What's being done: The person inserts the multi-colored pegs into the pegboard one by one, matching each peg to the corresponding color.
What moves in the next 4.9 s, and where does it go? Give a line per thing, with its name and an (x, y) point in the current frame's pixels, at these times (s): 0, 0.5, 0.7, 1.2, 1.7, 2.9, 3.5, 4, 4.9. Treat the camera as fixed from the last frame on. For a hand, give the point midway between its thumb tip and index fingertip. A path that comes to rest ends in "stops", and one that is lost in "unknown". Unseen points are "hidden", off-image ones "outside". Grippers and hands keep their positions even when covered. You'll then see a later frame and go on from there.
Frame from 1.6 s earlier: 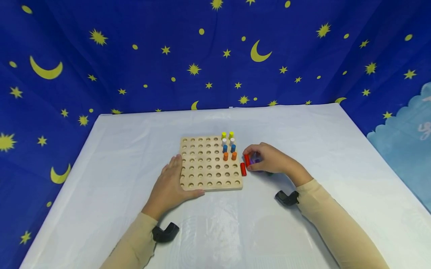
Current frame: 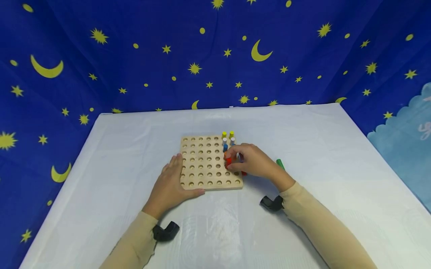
red peg: (244, 173) (244, 173) (244, 173) (244, 173) (244, 167) (246, 165) (238, 159) (236, 161) (236, 163)
right hand: (225, 165) (224, 165) (225, 165) (241, 164) (241, 169) (243, 168) (235, 162) (233, 164) (251, 160)

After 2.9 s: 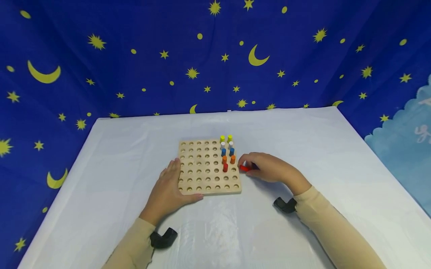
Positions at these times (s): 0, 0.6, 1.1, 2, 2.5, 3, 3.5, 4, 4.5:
red peg: (244, 169) (237, 162) (234, 164) stops
purple peg: hidden hidden hidden (255, 166) (251, 165) (249, 164) (245, 162) (234, 167) (226, 172)
right hand: (241, 172) (234, 166) (232, 168) (249, 164) (248, 169) (246, 168) (243, 165) (231, 170) (224, 176)

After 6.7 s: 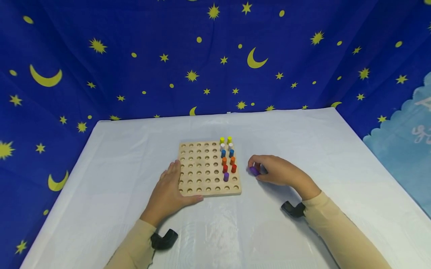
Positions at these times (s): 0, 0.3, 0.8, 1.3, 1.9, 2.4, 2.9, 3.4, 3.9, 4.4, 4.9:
purple peg: (254, 171) (252, 172) (250, 172) (241, 173) (237, 174) stops
right hand: (252, 175) (250, 176) (247, 177) (238, 177) (233, 178) (232, 179) (232, 180) (259, 171) (264, 173) (261, 173) (257, 174)

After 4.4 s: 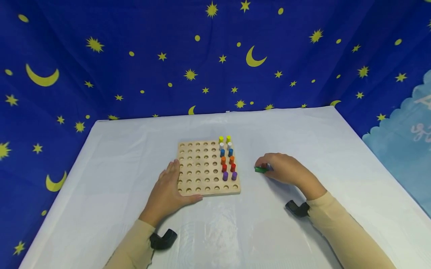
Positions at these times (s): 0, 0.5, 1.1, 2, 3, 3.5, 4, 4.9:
green peg: (260, 170) (258, 170) (239, 178) (227, 184) stops
green peg: (277, 167) (277, 167) (277, 167) (277, 167) (277, 167) (270, 167) (256, 171) hidden
right hand: (260, 172) (256, 173) (236, 182) (225, 189) (275, 169) (269, 170) (254, 176) unknown

